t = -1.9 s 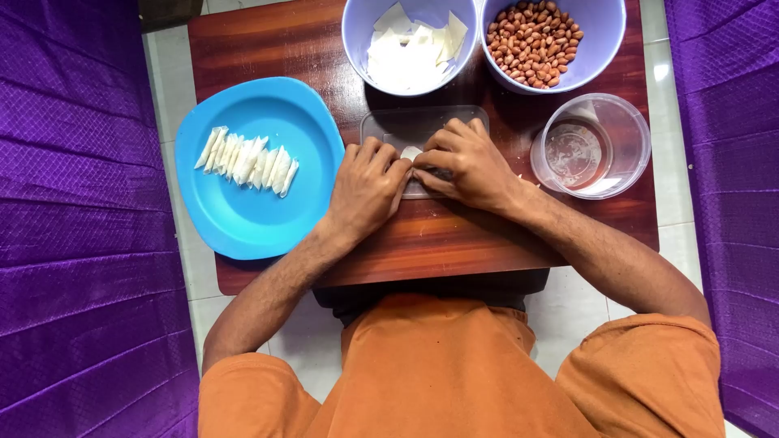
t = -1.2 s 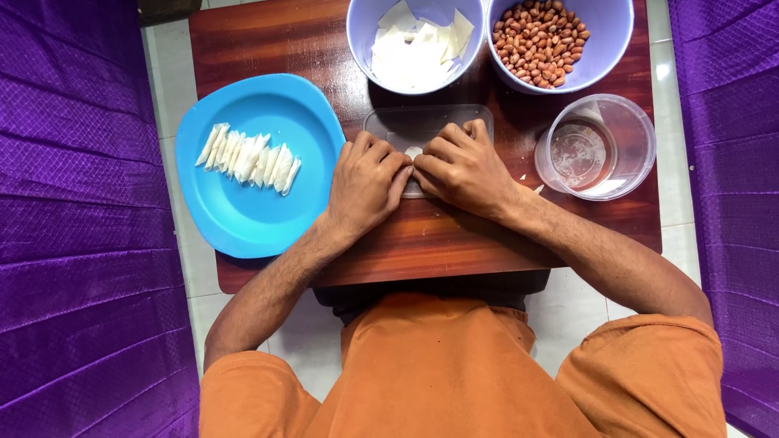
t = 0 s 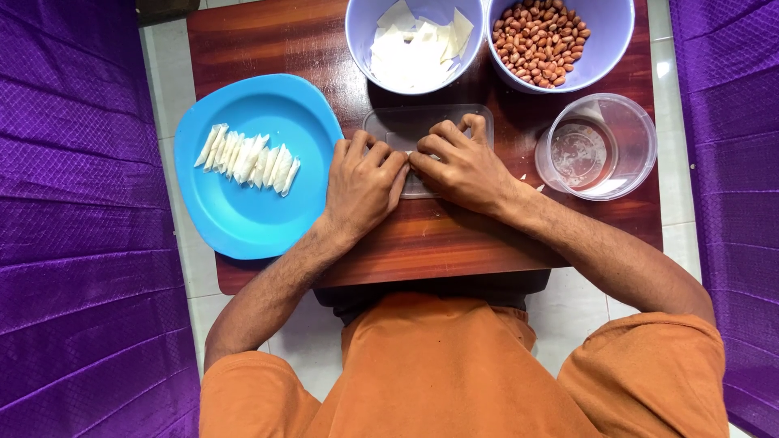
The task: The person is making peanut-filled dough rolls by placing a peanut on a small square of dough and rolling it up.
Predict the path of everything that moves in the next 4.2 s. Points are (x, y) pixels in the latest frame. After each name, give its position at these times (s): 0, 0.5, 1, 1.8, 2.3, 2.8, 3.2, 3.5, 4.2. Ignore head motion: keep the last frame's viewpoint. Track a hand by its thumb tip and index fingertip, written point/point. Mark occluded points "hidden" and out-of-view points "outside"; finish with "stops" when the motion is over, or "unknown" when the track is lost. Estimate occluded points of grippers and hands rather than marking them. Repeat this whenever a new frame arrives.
small white dough roll: (408, 155) (405, 156) (402, 153) (399, 154) (405, 156) (415, 160) (416, 172) (403, 170) (394, 185)
left hand: (405, 163)/(400, 159) (403, 159)/(394, 159) (398, 158)/(393, 156) (405, 162)/(410, 142) (410, 163)/(394, 122) (418, 167)/(420, 166) (411, 171)/(414, 168) (416, 174)/(408, 167) (394, 187)/(392, 178)
right hand: (417, 158)/(414, 157) (413, 156)/(415, 152) (409, 152)/(411, 148) (416, 153)/(411, 153) (422, 170)/(413, 168) (427, 170)/(417, 177) (426, 176)/(421, 179) (421, 178)/(416, 159) (407, 184)/(408, 180)

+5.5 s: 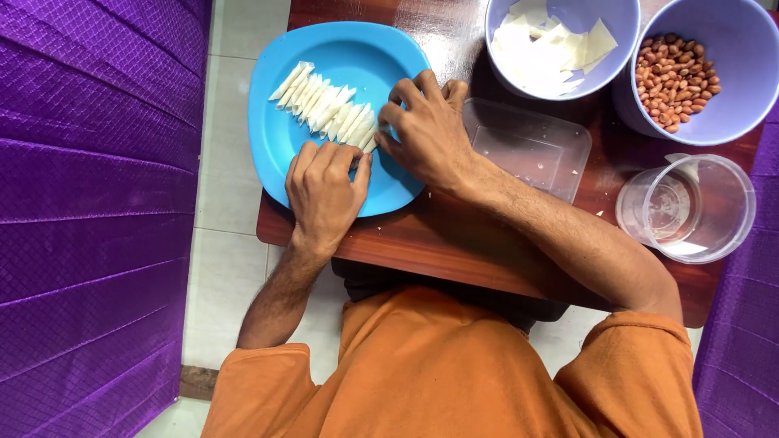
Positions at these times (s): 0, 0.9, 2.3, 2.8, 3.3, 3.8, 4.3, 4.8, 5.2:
small white dough roll: (371, 145) (375, 144) (376, 152) (474, 163) (523, 172) (537, 184) (529, 168) (508, 167) (515, 173)
left hand: (362, 156)/(355, 157) (366, 155)/(360, 152) (376, 162)/(374, 160) (490, 169)/(495, 163) (533, 188)/(550, 164) (542, 173)/(548, 170) (512, 159)/(524, 164) (507, 173)/(486, 166) (503, 175)/(508, 169)
right hand: (379, 131)/(388, 121) (383, 138)/(384, 131) (390, 153)/(392, 152) (497, 180)/(493, 171) (547, 179)/(538, 172) (553, 178)/(549, 159) (556, 181)/(558, 171) (559, 225)/(557, 221) (556, 223)/(562, 223)

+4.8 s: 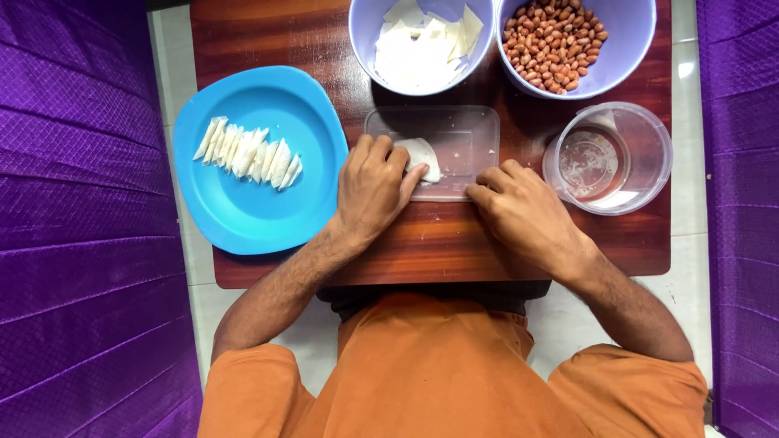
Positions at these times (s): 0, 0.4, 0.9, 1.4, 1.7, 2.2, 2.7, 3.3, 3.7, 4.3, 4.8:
small white dough roll: (420, 158) (425, 161) (419, 143) (421, 144) (420, 142) stops
left hand: (421, 164)/(400, 162) (416, 166)/(417, 159) (413, 165)/(415, 153) (414, 159)/(413, 157) (413, 159)/(413, 155) (413, 156)/(413, 156) (413, 156)/(412, 157) (414, 161)/(412, 160) (413, 154)/(409, 158) (410, 150)/(408, 156) (413, 156)/(410, 153)
right hand: (477, 197)/(475, 194) (472, 196)/(477, 194) (422, 149)/(431, 154) (430, 160)/(429, 154) (425, 160)/(424, 154) (426, 160)/(425, 153) (428, 159)/(428, 157) (434, 160)/(430, 156) (427, 153)/(432, 158) stops

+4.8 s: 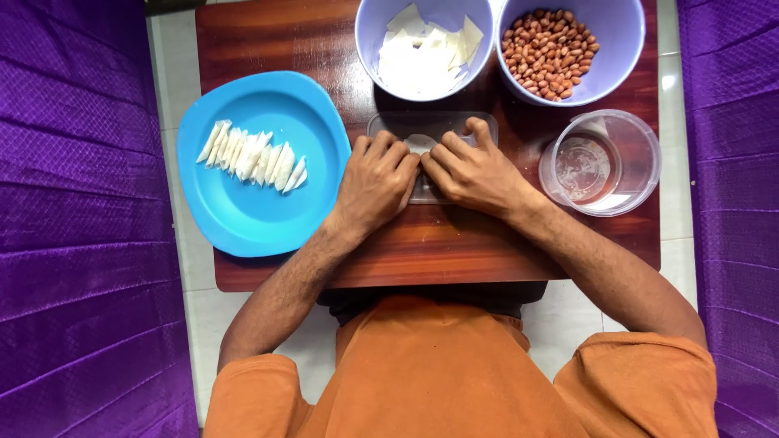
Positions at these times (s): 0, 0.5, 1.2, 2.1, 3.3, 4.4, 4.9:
right hand: (427, 155)/(437, 162) (425, 162)/(434, 164) (427, 167)/(435, 168) (427, 162)/(431, 162) (425, 158)/(425, 154) (425, 154)/(422, 154) (421, 151)/(424, 147)

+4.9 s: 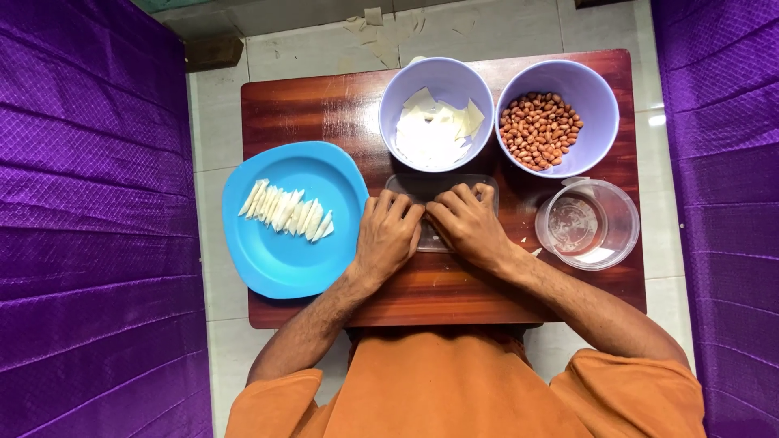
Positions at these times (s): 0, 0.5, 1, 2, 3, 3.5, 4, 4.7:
small white dough roll: hidden hidden hidden (437, 207) (363, 246) (309, 244) (303, 244) (300, 231)
left hand: (414, 215)/(418, 211) (419, 219)/(417, 215) (418, 214)/(416, 212) (430, 218)/(436, 205) (373, 242)/(370, 233) (316, 246)/(312, 242) (303, 239)/(301, 237) (306, 233)/(303, 234)
right hand: (428, 211)/(431, 208) (435, 218)/(432, 216) (432, 213)/(430, 208) (437, 216)/(438, 215) (384, 242)/(380, 239) (333, 232)/(332, 229) (335, 230)/(332, 228) (328, 228)/(328, 223)

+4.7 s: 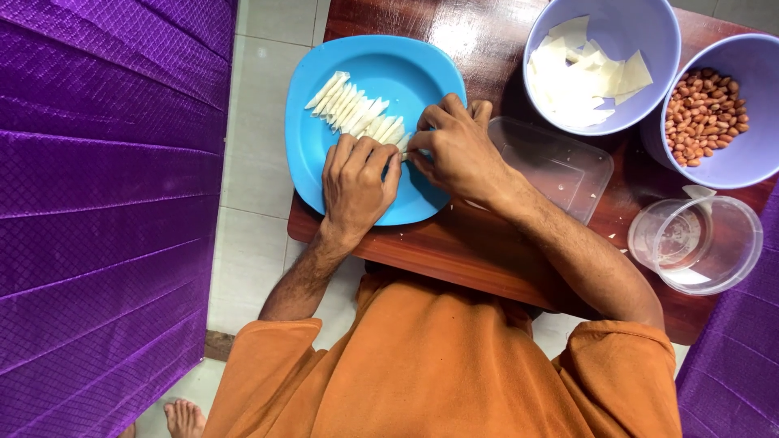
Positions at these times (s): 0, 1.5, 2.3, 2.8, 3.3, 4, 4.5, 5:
small white dough roll: (403, 151) (401, 151) (415, 167) (426, 179) stops
thin square dough sheet: hidden hidden hidden hidden (618, 45) (652, 40) (642, 47) (612, 63)
left hand: (396, 152)/(393, 152) (399, 155)/(393, 151) (504, 164)/(493, 159) (596, 79)/(605, 74) (592, 94)/(646, 28) (608, 47)/(628, 32) (612, 27)/(629, 12) (594, 48)/(633, 10)
right hand: (415, 154)/(418, 148) (414, 146)/(419, 142) (576, 172)/(582, 160) (554, 90)/(567, 38) (641, 60)/(632, 47) (670, 51)/(657, 40) (695, 44)/(682, 37) (651, 82)/(664, 34)

